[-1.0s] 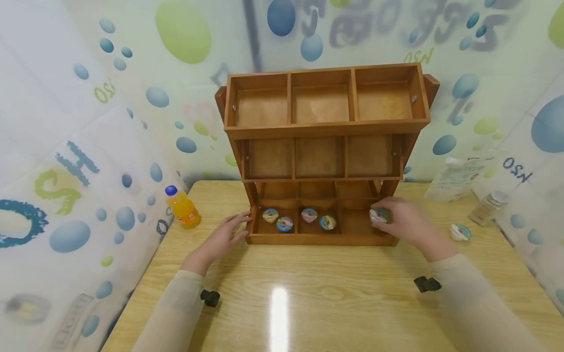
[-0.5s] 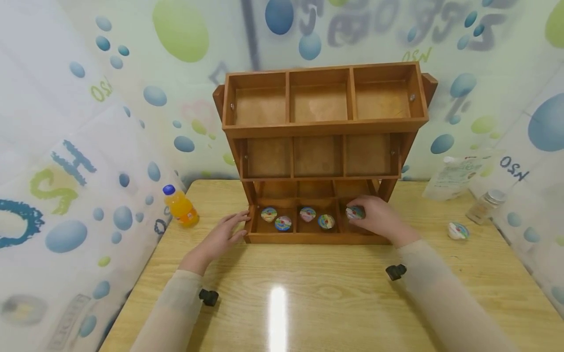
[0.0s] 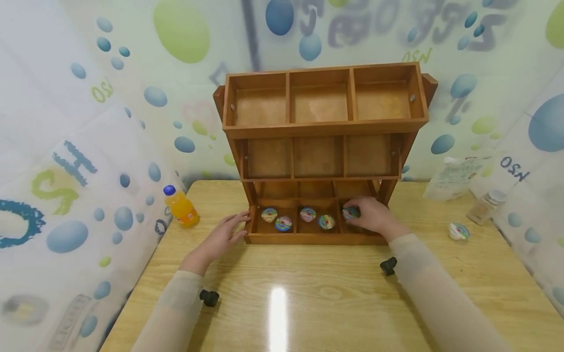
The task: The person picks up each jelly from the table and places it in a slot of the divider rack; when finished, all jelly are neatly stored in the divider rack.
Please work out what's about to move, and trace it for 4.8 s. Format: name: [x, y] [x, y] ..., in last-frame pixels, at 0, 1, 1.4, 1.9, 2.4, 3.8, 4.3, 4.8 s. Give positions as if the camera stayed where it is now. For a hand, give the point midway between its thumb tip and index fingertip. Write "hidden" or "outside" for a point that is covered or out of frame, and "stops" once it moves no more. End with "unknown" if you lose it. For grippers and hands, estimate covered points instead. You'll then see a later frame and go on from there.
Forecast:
small jelly cup with colorful lid: [459, 232] [459, 232] [459, 232] [459, 232] [459, 232] [433, 225] [401, 219] [379, 219]
right hand: [340, 215] [360, 213] [386, 213] [422, 216] [441, 223] [422, 225] [393, 220] [371, 221]

